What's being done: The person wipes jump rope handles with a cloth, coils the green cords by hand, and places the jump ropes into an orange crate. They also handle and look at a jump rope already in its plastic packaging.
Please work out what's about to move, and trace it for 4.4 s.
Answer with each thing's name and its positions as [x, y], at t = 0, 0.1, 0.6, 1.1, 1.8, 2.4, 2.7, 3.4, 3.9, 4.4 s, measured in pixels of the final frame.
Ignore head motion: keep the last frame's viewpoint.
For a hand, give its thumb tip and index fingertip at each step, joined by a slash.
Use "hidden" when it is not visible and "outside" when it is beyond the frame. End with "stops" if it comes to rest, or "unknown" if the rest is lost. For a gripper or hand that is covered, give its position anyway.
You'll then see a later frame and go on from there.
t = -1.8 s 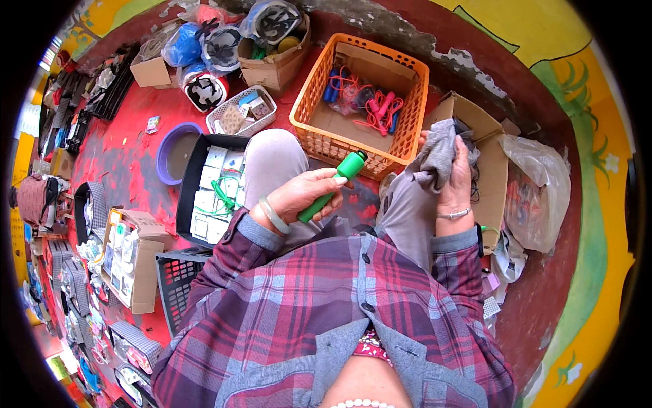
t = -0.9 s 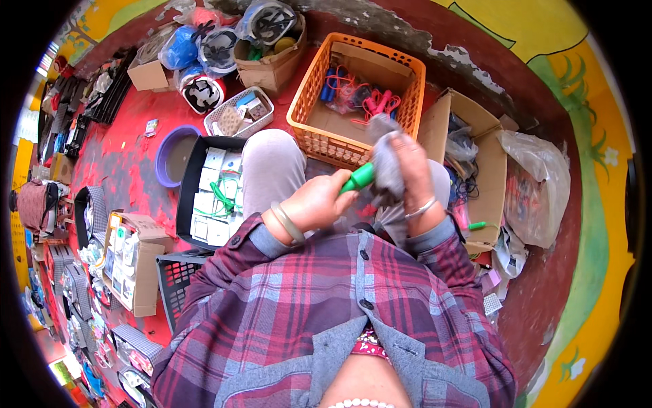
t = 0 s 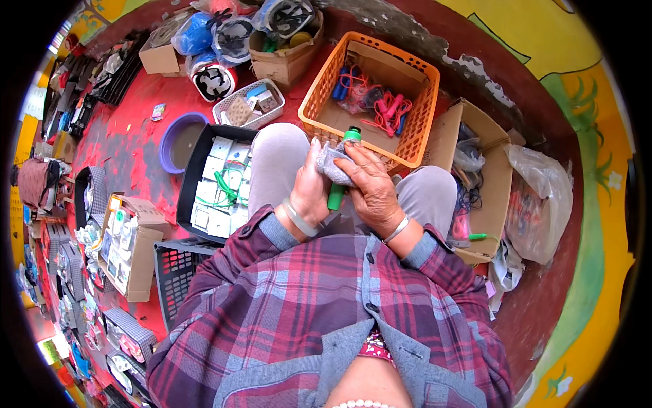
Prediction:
green jump rope: [343, 168] [342, 167] [350, 165] [343, 140] [350, 168] [356, 199] [365, 172] [392, 147] [410, 144] [418, 151]
gray cloth: [334, 165] [333, 170] [374, 156] [341, 187] [400, 166] [371, 181] [390, 172] [401, 172] [394, 176] [395, 179]
left hand: [313, 141]/[350, 141] [311, 140]/[350, 144] [327, 139]/[360, 141] [330, 147]/[351, 144] [350, 161]/[357, 150] [359, 211]/[368, 196] [346, 164]/[363, 164] [387, 189]/[381, 173] [385, 196]/[389, 191] [389, 205]/[387, 194]
right hand: [354, 180]/[340, 162] [353, 187]/[338, 170] [381, 179]/[376, 154] [362, 196]/[339, 185] [422, 154]/[411, 143] [381, 209]/[372, 175] [386, 193]/[389, 167] [404, 167]/[395, 154] [401, 165]/[391, 149] [407, 163]/[399, 151]

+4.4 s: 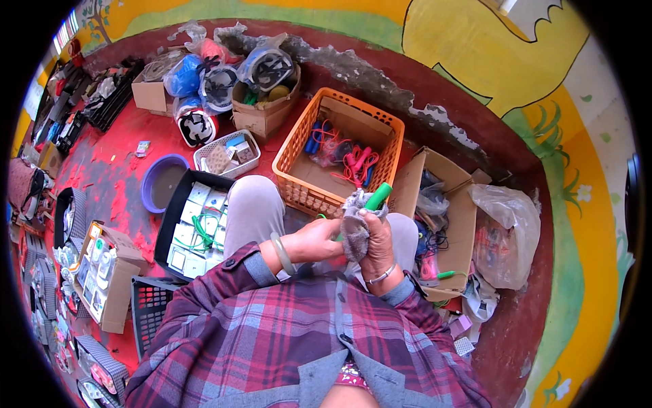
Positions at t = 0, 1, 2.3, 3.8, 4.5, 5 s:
green jump rope: [376, 199] [367, 198] [330, 203] [323, 193] [333, 235] [344, 246]
gray cloth: [356, 224] [317, 221] [416, 187] [350, 256] [345, 209] [372, 263]
left hand: [351, 248]/[350, 239] [332, 252]/[333, 248] [323, 237]/[320, 247] [329, 233]/[328, 229] [336, 258]/[332, 261] [325, 243]/[323, 236]
right hand: [366, 210]/[359, 200] [338, 231]/[333, 216] [438, 167]/[431, 154] [336, 252]/[342, 241] [360, 221]/[358, 214] [362, 266]/[370, 258]

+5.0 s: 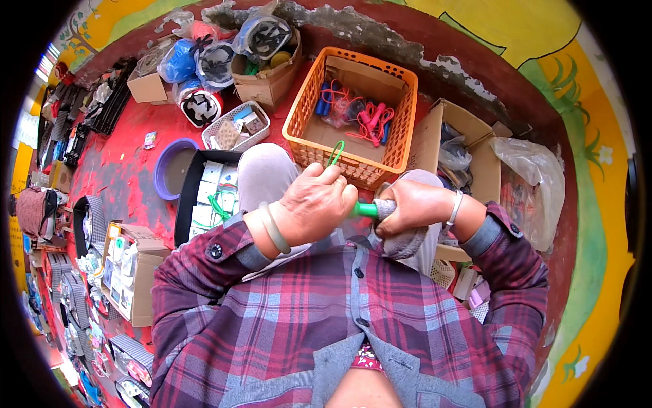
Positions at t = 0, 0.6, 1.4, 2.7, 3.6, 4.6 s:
green jump rope: [364, 209] [220, 139] [186, 172] [189, 170] [182, 173] [242, 147]
gray cloth: [395, 226] [411, 178] [300, 148] [243, 198] [300, 206] [353, 128]
left hand: [343, 207]/[339, 201] [233, 152]/[252, 166] [193, 175]/[211, 169] [203, 183]/[204, 169] [156, 144]/[169, 146] [147, 169]/[153, 167]
right hand: [385, 231]/[393, 221] [422, 161]/[404, 162] [306, 134]/[301, 121] [242, 210]/[249, 197] [295, 203]/[303, 200] [352, 125]/[353, 123]

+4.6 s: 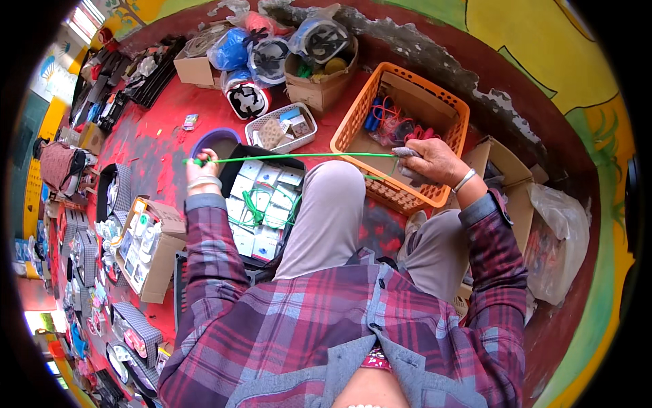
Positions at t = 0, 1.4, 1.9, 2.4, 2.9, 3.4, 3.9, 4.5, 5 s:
green jump rope: [290, 156] [231, 196] [227, 194] [268, 206] [265, 120] [235, 148] [213, 162] [229, 198] [198, 142]
gray cloth: [407, 160] [257, 216] [302, 254] [368, 282] [349, 140] [275, 192] [282, 208] [333, 250] [316, 172]
left hand: [186, 155]/[192, 154] [192, 169]/[205, 182] [168, 161]/[172, 163] [175, 182]/[176, 180] [194, 189]/[207, 189] [227, 140]/[251, 143] [157, 114]/[163, 125] [136, 183]/[134, 185] [206, 165]/[230, 163]
right hand: [407, 157]/[408, 155] [244, 210]/[251, 205] [283, 229]/[284, 240] [366, 251]/[370, 261] [357, 92]/[329, 88] [251, 163]/[254, 175] [254, 193]/[270, 190] [315, 240]/[328, 243] [311, 125]/[302, 125]

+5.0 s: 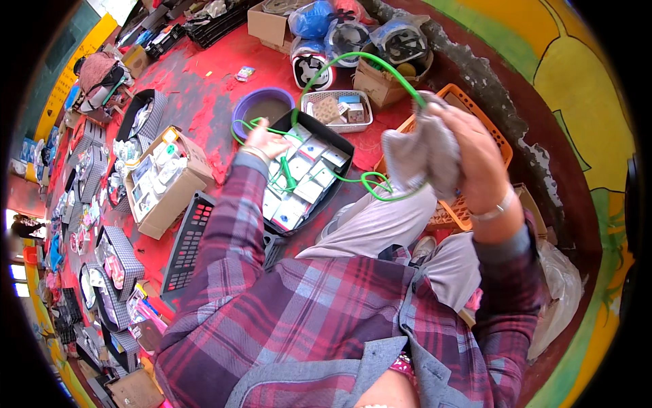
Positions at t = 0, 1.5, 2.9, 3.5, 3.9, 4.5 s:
green jump rope: [316, 80] [328, 80] [345, 134] [338, 121] [308, 94] [337, 137]
gray cloth: [423, 153] [368, 171] [374, 164] [355, 175] [372, 188] [440, 244]
left hand: [261, 115]/[285, 123] [283, 20]/[290, 23] [300, 114]/[318, 128] [321, 85]/[332, 100] [252, 36]/[259, 44] [228, 85]/[234, 85]
right hand: [438, 113]/[423, 109] [366, 137]/[355, 147] [379, 133]/[370, 143] [354, 138]/[342, 149] [365, 149]/[354, 164] [454, 206]/[428, 209]

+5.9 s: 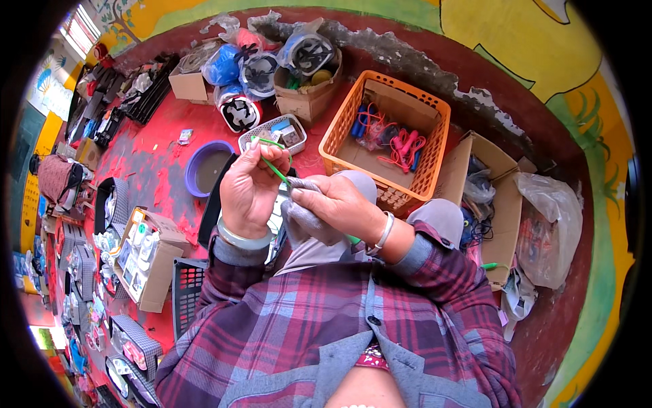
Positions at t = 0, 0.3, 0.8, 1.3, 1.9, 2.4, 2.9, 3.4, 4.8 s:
green jump rope: [275, 170] [270, 175] [328, 220] [337, 204] [348, 176] [362, 188] [356, 175] [358, 177] [351, 188]
gray cloth: [308, 214] [337, 231] [358, 188] [383, 177] [359, 171] [377, 178] [360, 187] [369, 192] [373, 223]
left hand: [250, 144]/[260, 152] [208, 127]/[214, 132] [266, 147]/[296, 154] [327, 212]/[339, 204] [352, 201]/[348, 174] [355, 199]/[363, 181] [353, 200]/[351, 177] [355, 211]/[332, 169] [350, 168]/[368, 178]
right hand: [296, 196]/[294, 201] [332, 222]/[335, 225] [369, 164]/[354, 172] [395, 160]/[380, 160] [370, 162]/[365, 146] [396, 157]/[378, 156] [371, 176]/[354, 174] [368, 188]/[357, 170] [370, 219]/[348, 210]

